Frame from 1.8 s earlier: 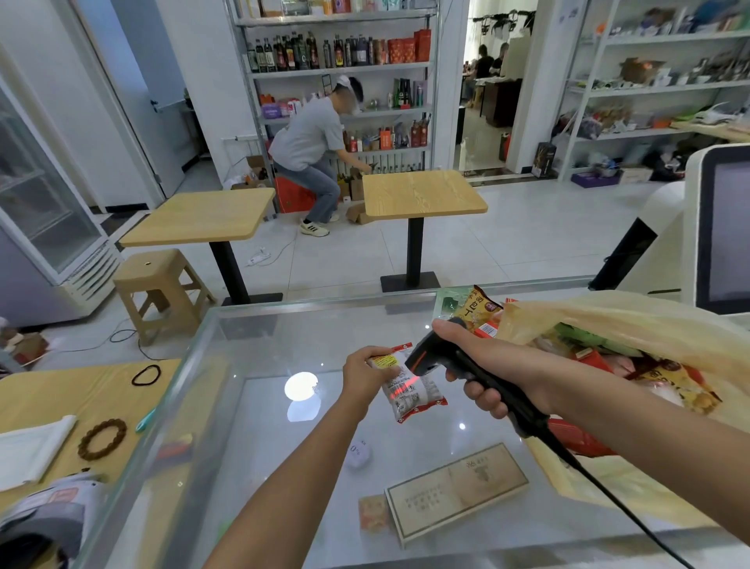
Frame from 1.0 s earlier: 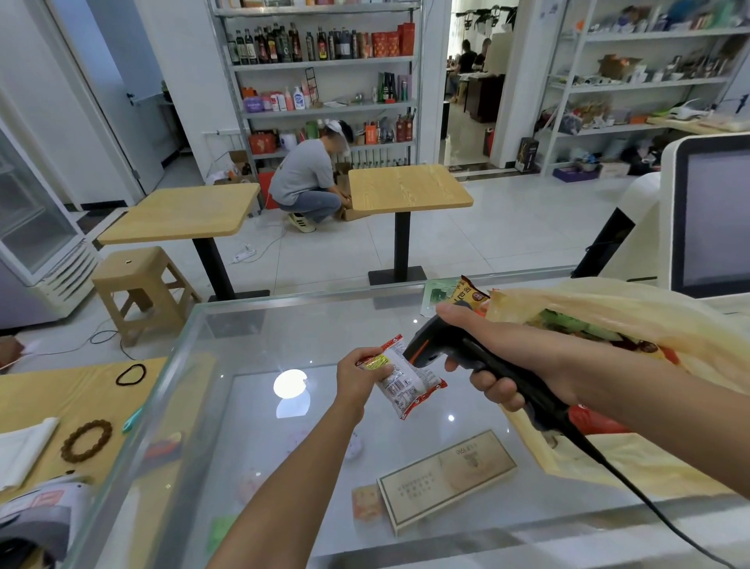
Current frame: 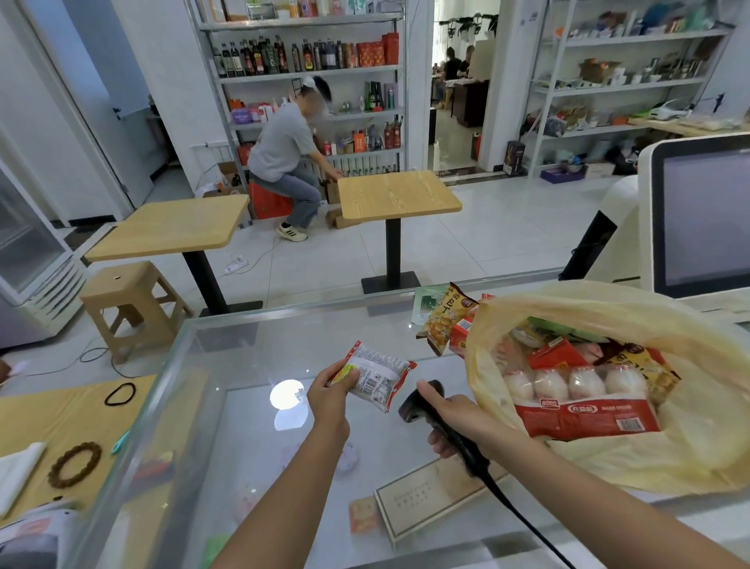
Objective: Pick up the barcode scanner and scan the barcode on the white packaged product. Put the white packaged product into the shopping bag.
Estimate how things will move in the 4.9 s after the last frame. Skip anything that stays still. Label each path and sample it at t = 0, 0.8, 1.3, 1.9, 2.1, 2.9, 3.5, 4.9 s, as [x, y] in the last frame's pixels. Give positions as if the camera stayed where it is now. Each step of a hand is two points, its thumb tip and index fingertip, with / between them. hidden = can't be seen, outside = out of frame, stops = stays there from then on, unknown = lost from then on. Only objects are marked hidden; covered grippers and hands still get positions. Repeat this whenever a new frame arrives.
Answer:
black barcode scanner: [443, 425] [456, 434] [456, 434] [456, 434] [456, 434] [456, 434] [456, 434] [466, 422]
white snack packet with red edges: [375, 375] [575, 377] [589, 316] [589, 316] [589, 316] [589, 316] [589, 316] hidden
yellow plastic shopping bag: [604, 385] [639, 378] [635, 380] [649, 351] [665, 340] [589, 247] [297, 328] [327, 370]
left hand: [359, 376]/[349, 364] [504, 364]/[481, 355] [484, 363]/[492, 354] [519, 304]/[524, 301] [526, 290]/[533, 287] [415, 198]/[433, 198] [234, 340]/[238, 334] [389, 435]/[368, 439]
right hand: [415, 381]/[428, 425] [582, 362]/[589, 360] [651, 371]/[708, 363] [736, 374]/[739, 356] [736, 367]/[742, 347] [666, 196]/[651, 193] [344, 281]/[339, 287] [438, 426]/[442, 430]

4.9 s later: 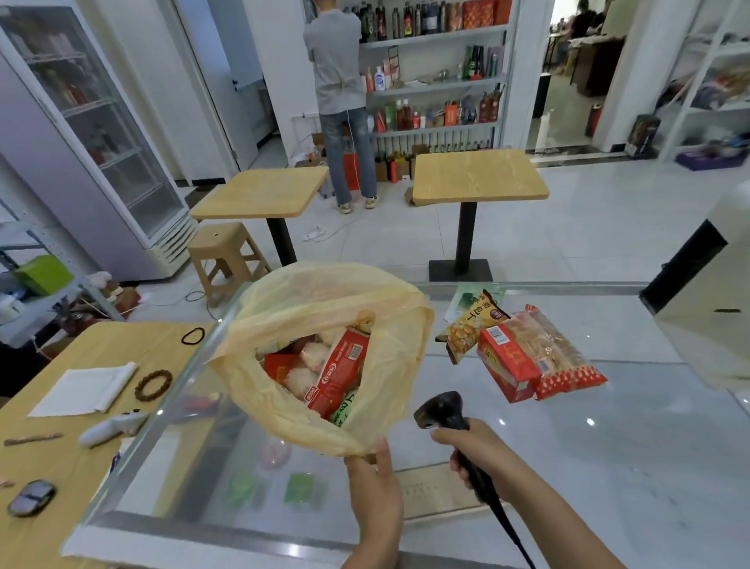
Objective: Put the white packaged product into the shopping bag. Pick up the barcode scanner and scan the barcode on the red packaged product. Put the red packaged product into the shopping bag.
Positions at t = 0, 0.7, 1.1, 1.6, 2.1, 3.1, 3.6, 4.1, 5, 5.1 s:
black barcode scanner: [459, 438] [630, 471] [631, 457] [613, 394] [584, 396] [546, 424] [546, 424] [546, 424] [557, 437] [567, 442]
yellow plastic shopping bag: [325, 355] [325, 357] [325, 357] [325, 357] [325, 357] [325, 357] [323, 334] [338, 346] [325, 345] [325, 345]
small red box: [507, 361] [514, 355] [514, 399] [480, 430] [470, 438] [362, 385] [278, 306] [331, 293] [319, 298] [319, 298]
left hand: [380, 430]/[365, 427] [564, 369]/[491, 343] [518, 419]/[501, 392] [482, 459]/[472, 422] [477, 466]/[456, 427] [354, 405]/[338, 388] [275, 315]/[256, 308] [321, 303]/[321, 271] [499, 417]/[520, 390] [508, 401]/[521, 384]
right hand: [432, 434]/[437, 438] [605, 463]/[609, 468] [629, 400]/[603, 456] [591, 338]/[581, 414] [549, 349]/[556, 409] [385, 325]/[384, 263] [345, 191]/[347, 207] [365, 232]/[374, 237] [533, 410]/[537, 433] [545, 409]/[545, 439]

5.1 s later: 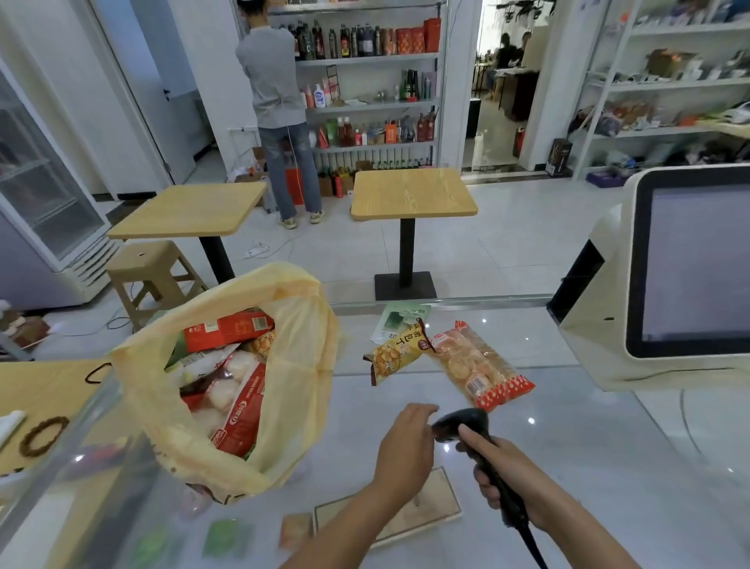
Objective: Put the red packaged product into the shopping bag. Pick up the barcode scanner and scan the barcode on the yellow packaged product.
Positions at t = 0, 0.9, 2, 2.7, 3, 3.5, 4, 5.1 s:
black barcode scanner: [483, 455] [578, 457] [514, 456] [509, 419] [487, 432] [477, 446] [472, 439] [467, 439]
yellow snack packet: [398, 351] [398, 351] [381, 429] [378, 431] [371, 427] [372, 432] stops
clear snack packet with red ends: [478, 366] [490, 384] [453, 451] stops
left hand: [425, 421]/[438, 402] [442, 413]/[485, 376] [346, 421]/[345, 444] [355, 460]/[356, 412] [372, 443]/[344, 424] [381, 441]/[344, 426] [386, 452]/[346, 432] [383, 453]/[348, 430]
right hand: [455, 428]/[458, 457] [566, 414]/[547, 442] [490, 420]/[492, 451] [479, 374]/[477, 428] [450, 375]/[441, 427] [434, 385]/[438, 456] [422, 376]/[436, 449] [425, 375]/[443, 440]

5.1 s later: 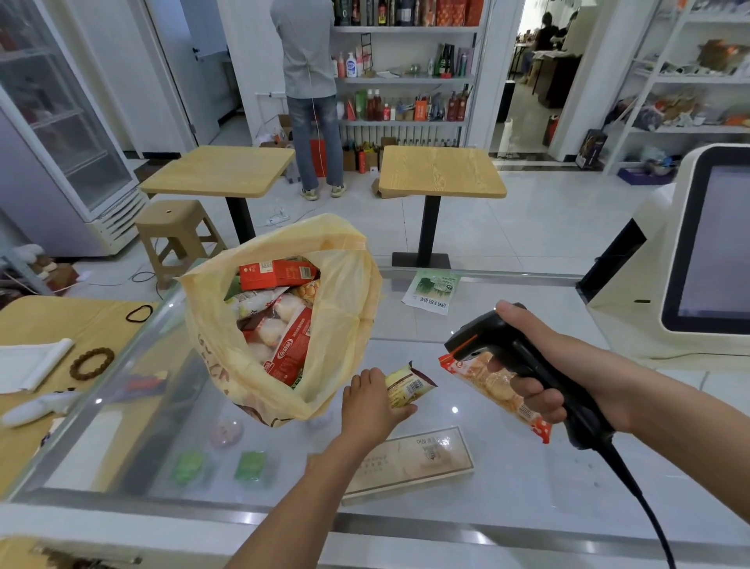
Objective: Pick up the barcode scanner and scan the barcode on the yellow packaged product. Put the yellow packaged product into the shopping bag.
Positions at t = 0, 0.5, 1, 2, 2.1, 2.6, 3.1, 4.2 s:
black barcode scanner: [530, 361] [546, 365] [544, 372] [463, 416] [460, 417] [455, 425] [455, 425] [485, 412]
yellow snack packet: [407, 386] [406, 384] [407, 384] [392, 387] [391, 381] [354, 358] [276, 329] [292, 380]
left hand: [414, 400]/[382, 378] [416, 399]/[382, 375] [416, 401]/[382, 376] [400, 399]/[380, 379] [397, 392]/[378, 369] [365, 359]/[345, 340] [254, 364]/[233, 347] [421, 427]/[439, 402]
right hand: [491, 307]/[493, 374] [505, 308]/[511, 379] [498, 315]/[510, 379] [437, 367]/[445, 401] [435, 374]/[462, 407] [359, 337]/[365, 323] [280, 334]/[277, 307] [464, 421]/[469, 417]

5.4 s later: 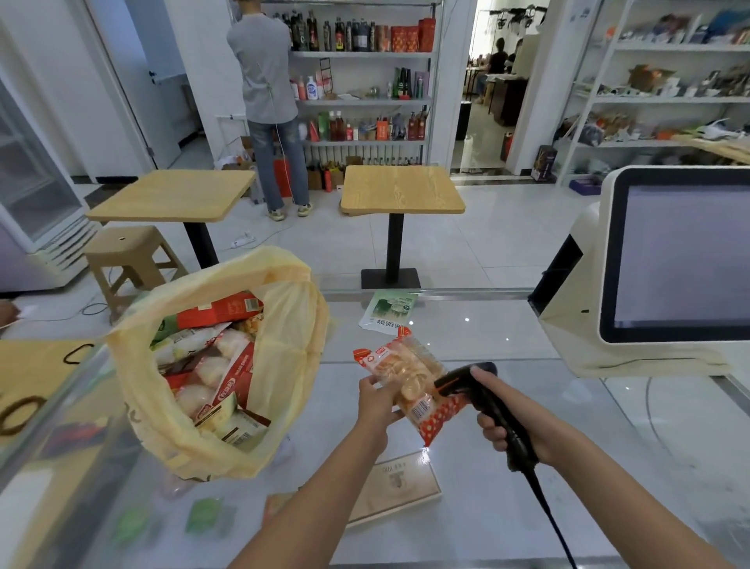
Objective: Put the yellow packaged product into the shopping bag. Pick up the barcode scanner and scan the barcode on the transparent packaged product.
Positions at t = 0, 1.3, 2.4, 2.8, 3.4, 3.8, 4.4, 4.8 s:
black barcode scanner: [490, 407] [480, 429] [521, 436] [509, 422] [484, 407] [492, 409] [514, 404] [516, 417]
clear snack packet with red ends: [411, 382] [405, 386] [414, 393] [419, 393] [417, 393] [416, 391] [428, 402] [423, 391]
left hand: [403, 381]/[388, 376] [403, 388]/[395, 377] [389, 375]/[371, 342] [427, 380]/[436, 359] [425, 377]/[436, 357] [426, 378]/[435, 362] [445, 389]/[452, 372] [407, 368]/[398, 391]
right hand: [464, 372]/[473, 409] [443, 374]/[474, 431] [477, 380]/[498, 434] [467, 380]/[486, 434] [443, 373]/[475, 421] [450, 373]/[482, 425] [486, 358]/[485, 413] [492, 371]/[479, 416]

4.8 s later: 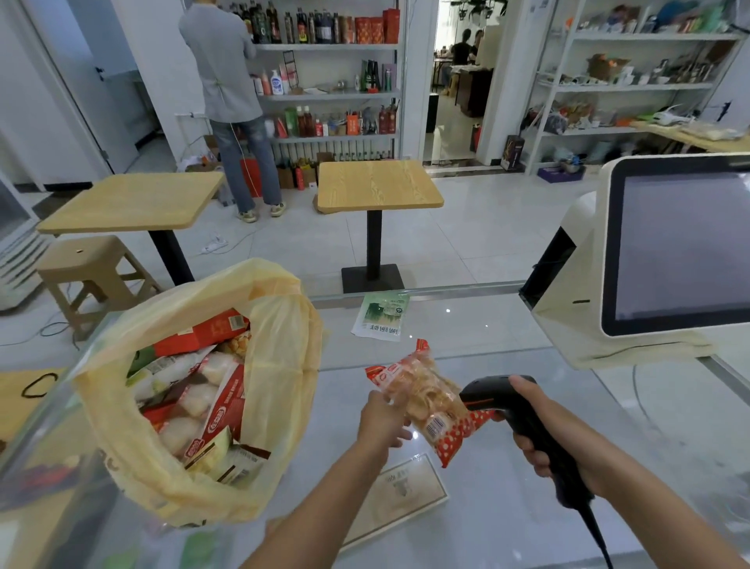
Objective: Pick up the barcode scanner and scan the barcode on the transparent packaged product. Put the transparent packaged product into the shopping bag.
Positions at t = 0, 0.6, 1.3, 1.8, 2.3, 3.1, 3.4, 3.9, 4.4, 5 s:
black barcode scanner: [533, 426] [508, 428] [494, 449] [499, 462] [494, 467] [438, 449] stops
yellow plastic shopping bag: [202, 391] [202, 391] [202, 391] [202, 391] [202, 391] [202, 391] [202, 391] [210, 405] [169, 398] [208, 408]
clear snack packet with red ends: [427, 400] [412, 368] [405, 367] [404, 367] [397, 369] [338, 405] [285, 390] [189, 358] [157, 388] [196, 412]
left hand: [408, 377]/[399, 401] [399, 361]/[386, 354] [392, 357]/[389, 343] [390, 358]/[388, 343] [380, 362]/[377, 346] [309, 396]/[309, 380] [257, 380]/[257, 356] [115, 411]/[97, 428] outside/[6, 402] [101, 379]/[97, 375]
right hand: [503, 378]/[491, 425] [486, 372]/[473, 420] [473, 398]/[464, 444] [477, 412]/[464, 455] [472, 419]/[461, 465] [401, 398]/[423, 360] [286, 410]/[304, 365] [181, 383]/[227, 316] [161, 420]/[187, 324] [283, 381]/[317, 348]

